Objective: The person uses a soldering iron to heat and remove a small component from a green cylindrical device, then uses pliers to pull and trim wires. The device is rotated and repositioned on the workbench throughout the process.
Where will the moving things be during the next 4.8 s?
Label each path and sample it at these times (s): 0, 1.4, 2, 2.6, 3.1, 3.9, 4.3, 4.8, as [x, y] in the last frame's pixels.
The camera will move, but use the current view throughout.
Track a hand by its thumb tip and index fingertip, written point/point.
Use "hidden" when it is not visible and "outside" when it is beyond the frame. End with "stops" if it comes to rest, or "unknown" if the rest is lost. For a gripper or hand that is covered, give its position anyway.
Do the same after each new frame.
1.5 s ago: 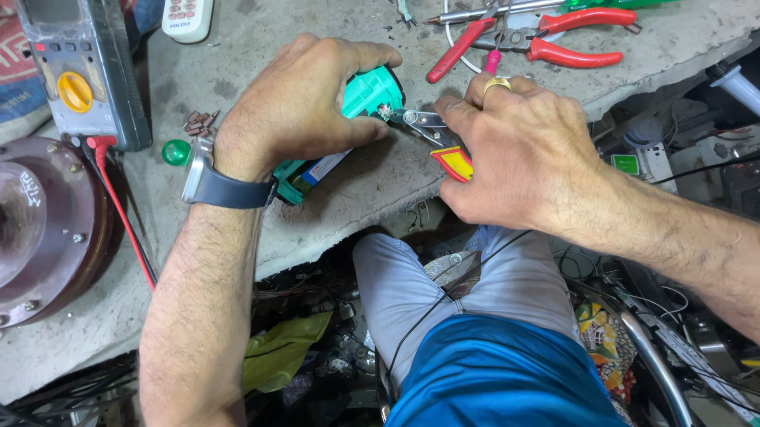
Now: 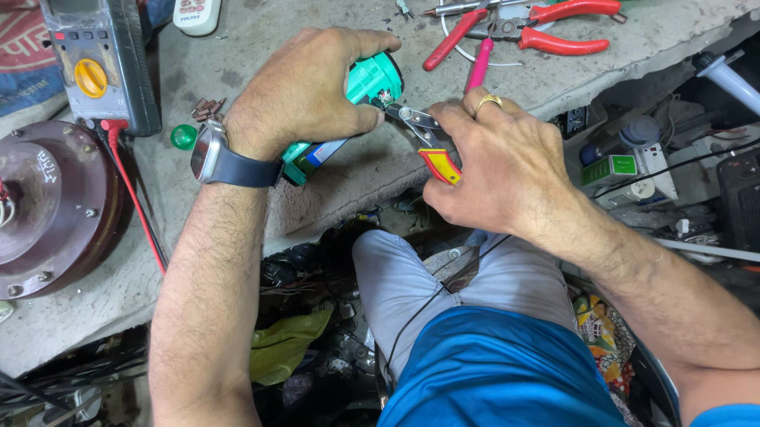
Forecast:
green cylindrical speaker body: [338, 119] [364, 97] [324, 112] [334, 109] [340, 106] [335, 105] [301, 77] [324, 61]
yellow and red handled wire cutters: [436, 142] [419, 136] [422, 162] [436, 142] [427, 151] [431, 123] [502, 263] [500, 280]
left hand: [368, 120]/[391, 42] [365, 106]/[386, 62] [366, 97]/[378, 48] [365, 109]/[383, 44] [364, 101]/[380, 56] [361, 100]/[377, 48] [344, 59]/outside [356, 40]/outside
right hand: [442, 186]/[441, 113] [406, 183]/[447, 165] [399, 199]/[441, 167] [421, 183]/[420, 162] [411, 191]/[433, 164] [405, 166]/[416, 135] [477, 254]/[472, 241] [488, 346]/[491, 240]

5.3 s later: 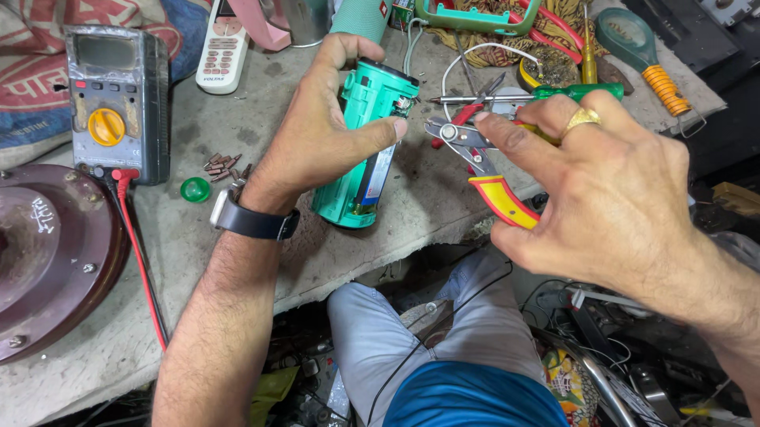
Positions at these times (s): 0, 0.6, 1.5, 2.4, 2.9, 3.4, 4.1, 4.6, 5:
green cylindrical speaker body: [366, 145] [365, 146] [379, 136] [353, 147] [345, 175] [345, 177] [349, 182] stops
yellow and red handled wire cutters: [499, 164] [476, 143] [468, 154] [521, 131] [519, 161] [481, 165] [468, 169] [472, 177] [476, 179]
left hand: [399, 127]/[378, 55] [402, 129]/[371, 60] [406, 137]/[377, 71] [390, 129]/[379, 50] [386, 173]/[410, 125] [390, 178]/[415, 134] [390, 184]/[411, 145] stops
right hand: [507, 221]/[487, 125] [502, 197]/[469, 107] [477, 220]/[478, 122] [529, 194]/[514, 84] [534, 198]/[497, 124] [499, 193]/[456, 140] [490, 192]/[445, 147] [494, 204]/[454, 152] [497, 210]/[466, 155]

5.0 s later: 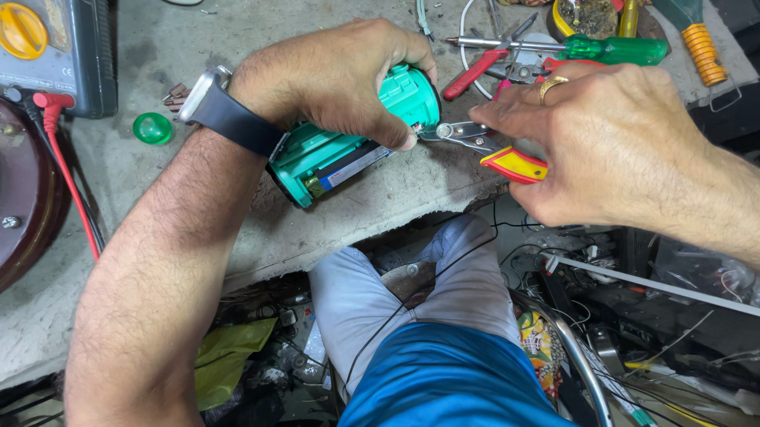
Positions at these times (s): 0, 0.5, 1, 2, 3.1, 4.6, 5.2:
green cylindrical speaker body: [353, 136] [356, 137] [358, 145] [371, 151] [370, 81] [331, 57] [317, 44]
yellow and red handled wire cutters: [499, 142] [520, 152] [477, 192] [467, 197] [476, 105] [531, 40] [579, 106]
left hand: [398, 148]/[423, 92] [402, 153]/[427, 92] [404, 150]/[426, 85] [404, 150]/[426, 85] [414, 51]/outside [371, 23]/outside [357, 13]/outside
right hand: [518, 181]/[490, 112] [537, 208]/[511, 116] [472, 241]/[477, 158] [453, 245]/[469, 177] [460, 162]/[494, 64] [525, 80]/outside [522, 89]/[593, 61]

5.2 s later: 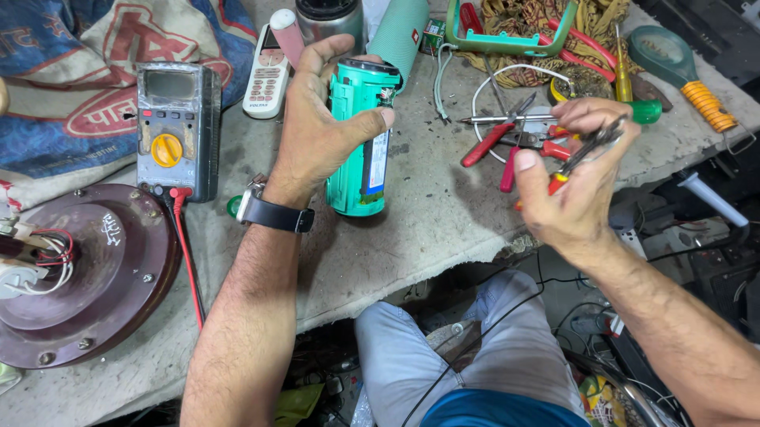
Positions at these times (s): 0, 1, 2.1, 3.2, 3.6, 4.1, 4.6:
green cylindrical speaker body: [360, 139] [356, 140] [364, 150] [368, 153] [370, 153] [366, 150] [360, 151]
yellow and red handled wire cutters: [570, 164] [519, 160] [475, 140] [479, 139] [481, 131] [486, 135] [473, 106]
left hand: [387, 117]/[348, 42] [387, 120]/[344, 35] [406, 153]/[380, 42] [410, 149]/[373, 36] [413, 145]/[369, 30] [407, 142]/[361, 27] [399, 147]/[348, 27]
right hand: [520, 155]/[573, 130] [494, 187]/[539, 112] [484, 184]/[455, 103] [494, 158]/[459, 99] [503, 152]/[459, 99] [492, 152]/[460, 101] [474, 116]/[439, 87]

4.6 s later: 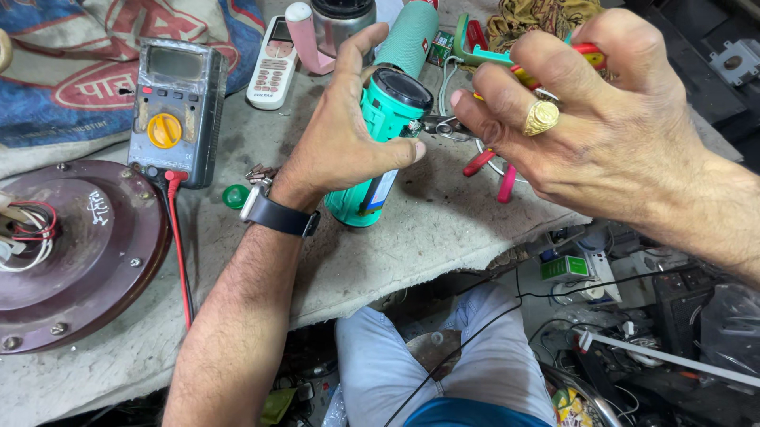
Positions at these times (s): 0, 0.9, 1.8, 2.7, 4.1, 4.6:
yellow and red handled wire cutters: [499, 113] [485, 126] [477, 170] [500, 158] [479, 153] [487, 153]
left hand: [414, 148]/[377, 24] [416, 146]/[403, 70] [420, 152]/[408, 74] [422, 149]/[405, 71] [420, 141]/[395, 66] [425, 141]/[399, 64]
right hand: [498, 123]/[468, 91] [526, 155]/[477, 93] [484, 207]/[456, 169] [501, 206]/[486, 128] [477, 185]/[466, 118] [491, 178]/[476, 125]

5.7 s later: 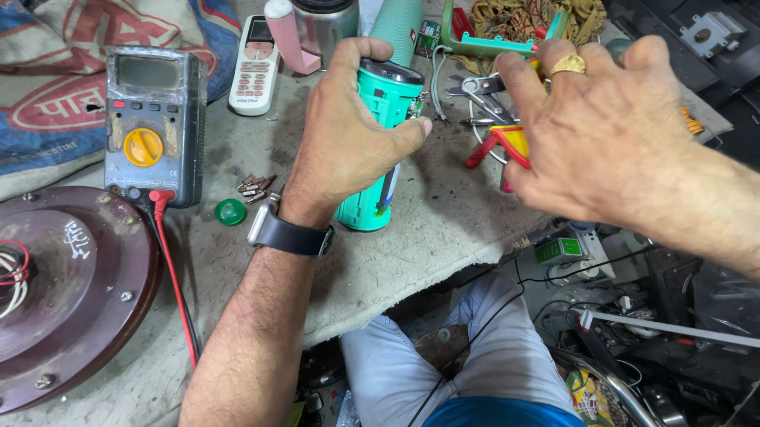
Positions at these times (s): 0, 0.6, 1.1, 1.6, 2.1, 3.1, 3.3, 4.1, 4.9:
green cylindrical speaker body: [376, 145] [380, 146] [378, 145] [372, 144] [372, 145] [339, 159] [337, 156] [355, 155] [352, 169]
yellow and red handled wire cutters: [513, 116] [500, 130] [494, 131] [482, 131] [518, 109] [527, 100] [521, 106] [541, 91] [541, 91]
left hand: [424, 126]/[388, 52] [426, 125]/[387, 48] [426, 129]/[388, 52] [417, 124]/[380, 50] [421, 123]/[383, 53] [326, 124]/[367, 57] [322, 119]/[365, 60] [358, 118]/[383, 65] [368, 135]/[382, 80]
right hand: [517, 165]/[514, 57] [512, 181]/[494, 91] [507, 182]/[490, 88] [490, 179]/[480, 99] [513, 166]/[509, 108] [511, 146]/[534, 57] [498, 145]/[531, 66] [456, 106]/[463, 79] [395, 134]/[397, 107]

